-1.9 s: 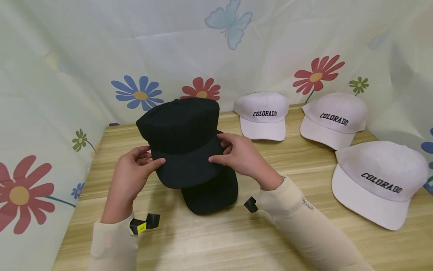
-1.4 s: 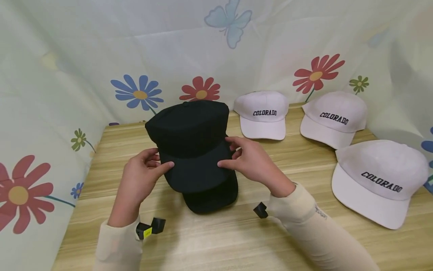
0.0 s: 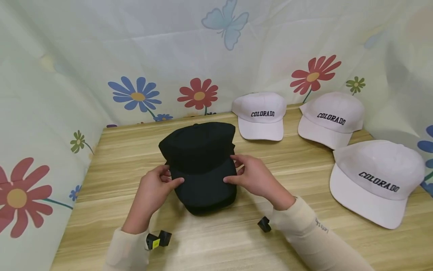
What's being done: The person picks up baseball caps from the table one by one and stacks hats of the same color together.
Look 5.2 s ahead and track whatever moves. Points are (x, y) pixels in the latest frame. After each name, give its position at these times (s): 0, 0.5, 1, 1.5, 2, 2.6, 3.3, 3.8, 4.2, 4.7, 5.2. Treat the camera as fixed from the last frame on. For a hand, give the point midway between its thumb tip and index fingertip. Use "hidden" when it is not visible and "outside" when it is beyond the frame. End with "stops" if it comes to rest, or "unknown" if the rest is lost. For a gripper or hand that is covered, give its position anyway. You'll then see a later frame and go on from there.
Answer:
black baseball cap: (200, 162) (203, 168) (204, 171) (205, 175) (206, 176) (204, 176) (200, 175) (200, 171) stops
left hand: (181, 170) (184, 174) (186, 178) (186, 185) (186, 186) (185, 185) (181, 183) (187, 183) (208, 183) (229, 178) (239, 171)
right hand: (230, 167) (232, 173) (233, 177) (233, 184) (233, 183) (232, 182) (229, 180) (236, 174) (246, 169) (255, 165) (261, 160)

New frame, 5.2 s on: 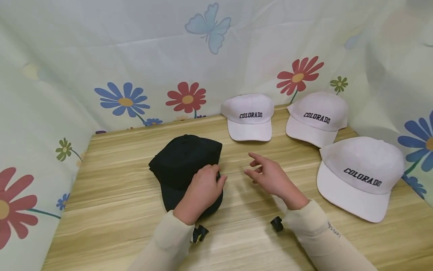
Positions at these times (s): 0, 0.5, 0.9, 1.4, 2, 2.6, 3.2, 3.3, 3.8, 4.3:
left hand: (227, 172) (236, 163) (241, 158) (248, 150) (247, 144) (245, 142) (241, 137) (241, 137) (240, 133) (240, 131)
right hand: (249, 161) (255, 159) (259, 154) (264, 147) (267, 142) (269, 140) (271, 136) (271, 135) (271, 133) (270, 130)

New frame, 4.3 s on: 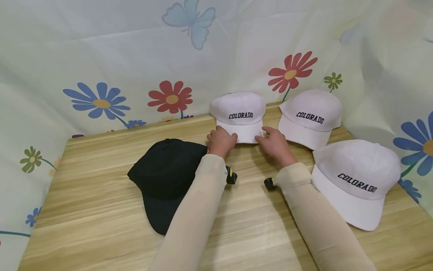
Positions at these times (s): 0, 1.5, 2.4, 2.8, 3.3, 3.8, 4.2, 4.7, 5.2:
white Colorado cap: (238, 117) (247, 123) (258, 118) (257, 117) (257, 126) (256, 138) (257, 146) (253, 155) (251, 163)
left hand: (230, 132) (236, 136) (243, 136) (242, 137) (241, 148) (242, 162) (243, 169) (241, 182) (238, 191)
right hand: (261, 131) (268, 136) (281, 133) (283, 133) (284, 140) (285, 150) (285, 156) (283, 165) (280, 171)

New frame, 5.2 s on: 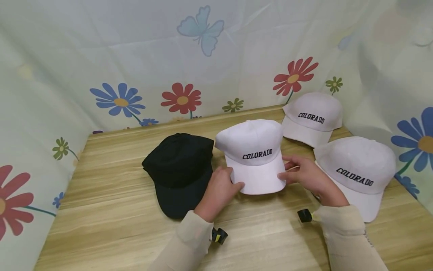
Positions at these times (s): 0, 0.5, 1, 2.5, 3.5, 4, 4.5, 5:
white Colorado cap: (252, 155) (251, 161) (249, 163) stops
left hand: (241, 182) (238, 187) (237, 187) (237, 188) (238, 187) (256, 185) (278, 187) (292, 186)
right hand: (280, 166) (277, 170) (274, 172) (274, 173) (274, 173) (284, 171) (299, 172) (320, 172)

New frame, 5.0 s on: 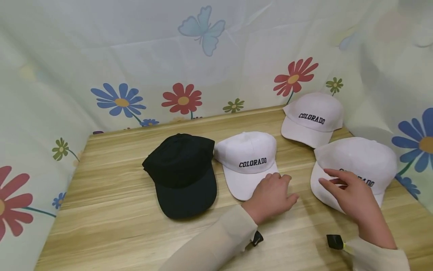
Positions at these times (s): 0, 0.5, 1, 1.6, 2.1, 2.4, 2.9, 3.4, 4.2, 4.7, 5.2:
white Colorado cap: (354, 172) (354, 172) (354, 172) (354, 172) (353, 176) (354, 177) (352, 179) (352, 178) (351, 172) (346, 172) (339, 171)
left hand: (293, 186) (300, 186) (306, 190) (315, 191) (320, 189) (322, 187) (320, 184) (316, 182) (309, 174) (307, 169) (301, 170)
right hand: (321, 173) (337, 178) (361, 184) (374, 185) (383, 182) (386, 182) (385, 184) (377, 187) (379, 181) (374, 179) (368, 176)

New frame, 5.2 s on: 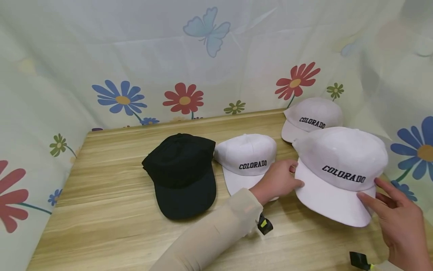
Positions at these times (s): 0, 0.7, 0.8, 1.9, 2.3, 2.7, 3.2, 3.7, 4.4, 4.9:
white Colorado cap: (340, 175) (329, 174) (327, 174) (315, 174) (312, 174) (308, 174) (302, 173) (295, 172) (284, 172) (276, 171)
left hand: (301, 173) (290, 178) (289, 179) (280, 176) (277, 177) (274, 178) (269, 177) (263, 177) (254, 178) (247, 177)
right hand: (366, 181) (354, 179) (353, 179) (342, 175) (340, 174) (334, 175) (328, 173) (319, 173) (309, 172) (301, 169)

